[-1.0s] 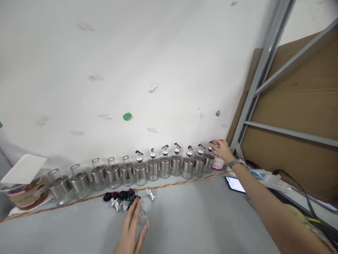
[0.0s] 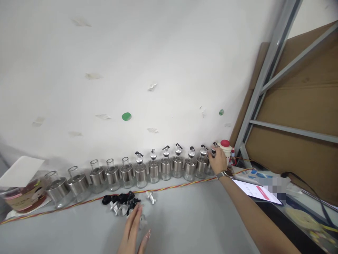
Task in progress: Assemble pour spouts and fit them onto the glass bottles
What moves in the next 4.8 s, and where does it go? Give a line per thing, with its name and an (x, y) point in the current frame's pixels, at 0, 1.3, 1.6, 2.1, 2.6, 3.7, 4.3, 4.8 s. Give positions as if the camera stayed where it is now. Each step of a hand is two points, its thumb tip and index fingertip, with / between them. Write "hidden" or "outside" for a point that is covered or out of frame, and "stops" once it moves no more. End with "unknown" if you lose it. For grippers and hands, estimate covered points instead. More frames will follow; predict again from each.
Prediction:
silver spout body: hidden hidden hidden hidden (135, 222) (162, 220) (150, 223) (146, 236)
black ribbed stopper: hidden hidden hidden hidden (113, 199) (112, 205) (138, 222) (140, 237)
left hand: (141, 229)/(141, 207) (141, 230)/(141, 207) (142, 233)/(139, 208) (132, 219)/(123, 198) (116, 219)/(121, 205) (114, 206)/(117, 202) (136, 216)/(139, 215) (139, 226)/(145, 233)
right hand: (210, 152)/(212, 147) (214, 157)/(213, 150) (222, 170)/(224, 169) (174, 196)/(174, 189) (152, 240)/(138, 226) (159, 221)/(155, 220) (157, 221)/(156, 221) (157, 236)/(150, 234)

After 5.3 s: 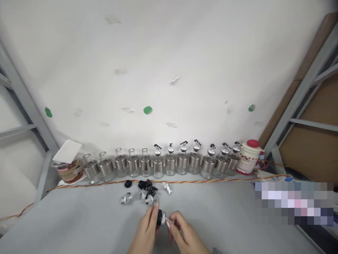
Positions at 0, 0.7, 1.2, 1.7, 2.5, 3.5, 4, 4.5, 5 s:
silver spout body: (165, 218) (168, 228) (167, 228) (165, 222) (165, 232) (163, 228) (164, 236) (167, 241) (171, 221)
black ribbed stopper: (160, 217) (164, 229) (164, 229) (160, 222) hidden hidden (159, 234) (164, 228) (168, 224)
right hand: (169, 221)/(170, 231) (176, 229)/(168, 229) (174, 225)/(169, 235) (170, 230)/(166, 219) (173, 231)/(169, 241) (171, 229)/(168, 229) (172, 251)/(166, 235) (177, 246)/(173, 249) (173, 205)/(178, 233)

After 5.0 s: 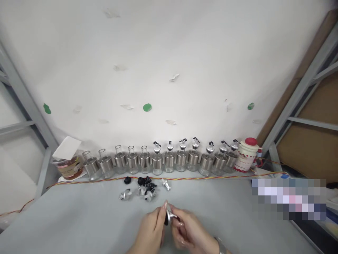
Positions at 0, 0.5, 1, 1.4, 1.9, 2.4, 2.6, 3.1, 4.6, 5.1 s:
silver spout body: (170, 215) (168, 218) (171, 218) (168, 218) (170, 217) (171, 219) (171, 221) (171, 220) (142, 187) (138, 186)
black ribbed stopper: (166, 218) (163, 222) (173, 228) (171, 225) (171, 226) (175, 226) (174, 233) (172, 230) hidden hidden
left hand: (165, 204)/(168, 227) (159, 201)/(163, 231) (170, 215)/(169, 230) (165, 215)/(166, 226) (167, 215)/(172, 228) (170, 228)/(173, 218) (169, 227)/(171, 232) (169, 218)/(170, 233) (144, 189)/(145, 188) (138, 184)/(142, 186)
right hand: (172, 200)/(176, 227) (173, 211)/(173, 220) (170, 207)/(172, 219) (175, 212)/(170, 213) (177, 213)/(173, 205) (179, 215)/(174, 213) (176, 222)/(175, 230) (173, 215)/(175, 229) (170, 198)/(163, 193) (158, 184)/(155, 185)

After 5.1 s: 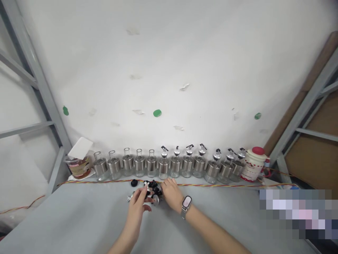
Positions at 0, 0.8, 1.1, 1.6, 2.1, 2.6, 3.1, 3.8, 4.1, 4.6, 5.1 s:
silver spout body: (147, 188) (158, 201) (144, 193) (133, 187) (135, 190) (138, 188) (139, 189) (164, 208) (165, 210) (156, 202) (167, 209)
black ribbed stopper: hidden hidden hidden hidden hidden hidden hidden hidden (160, 215) (153, 207) (160, 212)
black spout lever: hidden hidden hidden hidden hidden hidden hidden (185, 210) (179, 219) (170, 218) (180, 207)
tiny black cap: hidden (176, 200) (168, 198) (176, 194) (184, 191) stops
left hand: (147, 187)/(150, 189) (165, 202)/(161, 197) (151, 190)/(149, 188) (141, 184)/(139, 182) (144, 186)/(141, 182) (144, 186)/(145, 184) (145, 187)/(146, 186) (169, 206)/(166, 209) (173, 212)/(167, 210) (158, 196)/(161, 197) (171, 206)/(168, 211)
right hand: (164, 188)/(161, 189) (179, 200)/(176, 199) (171, 199)/(166, 199) (160, 187)/(153, 185) (155, 205)/(156, 197) (156, 199)/(155, 198) (156, 196)/(154, 197) (184, 202)/(181, 204) (183, 201)/(183, 206) (174, 221)/(170, 218) (182, 206)/(182, 207)

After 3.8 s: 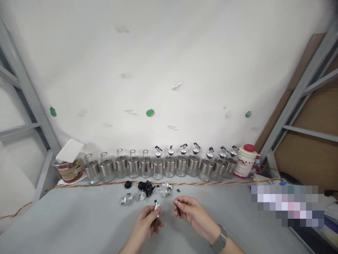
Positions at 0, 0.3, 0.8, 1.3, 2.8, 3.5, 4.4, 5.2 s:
silver spout body: (157, 209) (158, 211) (149, 203) (160, 210) (165, 227) (164, 229) (164, 227) (164, 230)
black ribbed stopper: hidden (154, 217) (146, 209) (153, 213) (159, 230) (159, 230) hidden (160, 241)
black spout lever: (178, 210) (172, 219) (163, 219) (172, 207) (175, 225) (172, 225) (174, 224) (170, 222)
left hand: (162, 207)/(159, 210) (166, 212)/(161, 211) (150, 197)/(154, 198) (164, 207)/(161, 212) (175, 226)/(168, 232) (176, 232)/(168, 230) (170, 218)/(167, 231) (166, 214)/(166, 226)
right hand: (177, 202)/(175, 204) (177, 201)/(176, 206) (167, 222)/(164, 218) (175, 206)/(176, 207) (178, 217)/(188, 215) (183, 222)/(189, 226) (183, 220)/(187, 226) (177, 220)/(175, 220)

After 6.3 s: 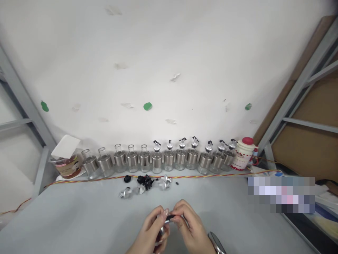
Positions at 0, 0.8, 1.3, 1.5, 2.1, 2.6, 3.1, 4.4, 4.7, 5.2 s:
silver spout body: (163, 227) (159, 219) (160, 221) (159, 221) (161, 223) (157, 219) (157, 217) (144, 141) (143, 142) (144, 145)
black ribbed stopper: (159, 236) (157, 229) (155, 225) (155, 225) (154, 227) (152, 229) (154, 225) (142, 145) hidden hidden
black spout lever: (170, 217) (170, 217) (172, 218) (172, 218) (169, 218) (163, 211) (161, 207) (148, 135) (144, 136) (144, 139)
left hand: (167, 208)/(166, 224) (166, 211)/(164, 225) (169, 215)/(165, 228) (169, 214)/(165, 227) (165, 210)/(166, 225) (161, 202)/(163, 219) (152, 196)/(162, 219) (162, 211)/(164, 199) (160, 210)/(162, 199) (162, 208)/(164, 203)
right hand: (177, 216)/(172, 220) (178, 215)/(172, 219) (179, 215)/(173, 222) (177, 216)/(173, 222) (176, 218)/(172, 222) (173, 232)/(164, 204) (170, 222)/(164, 198) (143, 137)/(147, 140) (140, 138)/(143, 138) (141, 142)/(142, 139)

